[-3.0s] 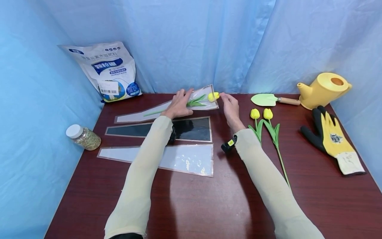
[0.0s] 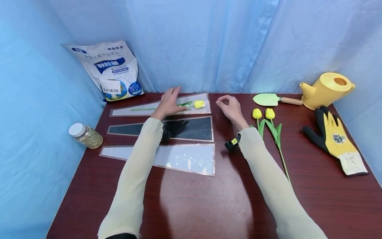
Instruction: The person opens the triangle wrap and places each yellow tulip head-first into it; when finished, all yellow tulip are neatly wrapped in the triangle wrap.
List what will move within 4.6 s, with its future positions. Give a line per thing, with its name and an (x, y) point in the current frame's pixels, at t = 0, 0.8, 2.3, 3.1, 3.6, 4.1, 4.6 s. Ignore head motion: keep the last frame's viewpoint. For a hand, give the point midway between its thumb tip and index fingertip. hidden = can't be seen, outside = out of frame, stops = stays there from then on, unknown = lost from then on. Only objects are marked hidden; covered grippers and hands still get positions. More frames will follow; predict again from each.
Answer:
left hand: (187, 98) (188, 107) (206, 143) unknown
right hand: (220, 102) (220, 109) (215, 130) stops

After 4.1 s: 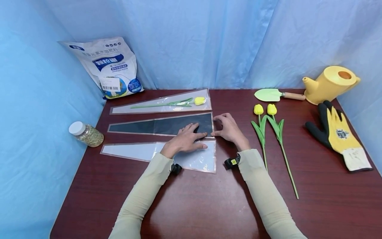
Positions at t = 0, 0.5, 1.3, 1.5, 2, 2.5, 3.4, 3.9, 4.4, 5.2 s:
right hand: (215, 126) (213, 127) (214, 119) (214, 116) (211, 113) (210, 114) (205, 112) (207, 113) (209, 118) (215, 123)

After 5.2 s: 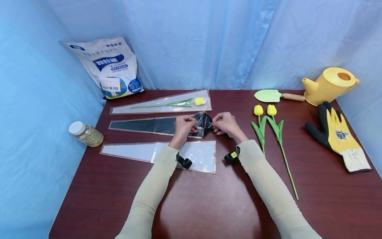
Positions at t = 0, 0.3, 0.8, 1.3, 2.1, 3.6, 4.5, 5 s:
yellow tulip with green stem: (282, 145) (282, 145) (282, 145) (282, 145) (282, 145) (282, 145) (288, 143) (291, 133)
right hand: (215, 123) (215, 124) (214, 122) (216, 119) (257, 118) (284, 151) (287, 145) (290, 138)

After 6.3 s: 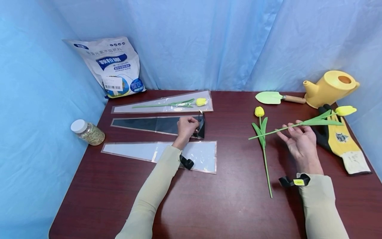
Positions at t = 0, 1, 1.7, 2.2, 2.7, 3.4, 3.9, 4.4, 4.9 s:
yellow tulip with green stem: (301, 124) (299, 122) (286, 117) (271, 112) (258, 110) (253, 110) (256, 111) (257, 111) (251, 111)
right hand: (295, 123) (291, 120) (277, 115) (263, 110) (251, 109) (246, 110) (248, 110) (248, 109) (244, 110)

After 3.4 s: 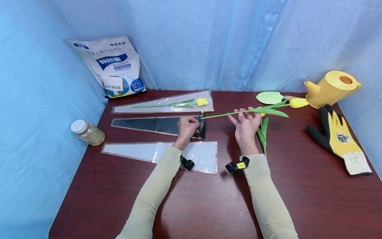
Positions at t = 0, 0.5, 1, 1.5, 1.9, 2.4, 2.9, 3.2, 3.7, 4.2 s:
yellow tulip with green stem: (254, 111) (257, 111) (258, 111) (252, 111) (248, 113) (243, 114) (241, 114) (238, 115) (233, 116) (225, 117)
left hand: (202, 123) (202, 122) (203, 120) (204, 119) (205, 119) stops
right hand: (247, 110) (248, 110) (249, 110) (245, 110) (242, 112) (243, 111) (248, 109) (244, 109) (244, 111) (236, 113)

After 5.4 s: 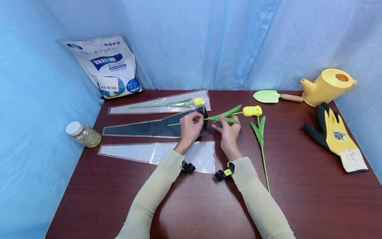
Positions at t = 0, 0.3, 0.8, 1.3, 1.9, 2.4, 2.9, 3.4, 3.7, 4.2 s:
yellow tulip with green stem: (213, 118) (213, 117) (208, 118) (206, 118) (202, 119) (198, 119) (195, 120) (193, 121) (195, 120) (200, 118)

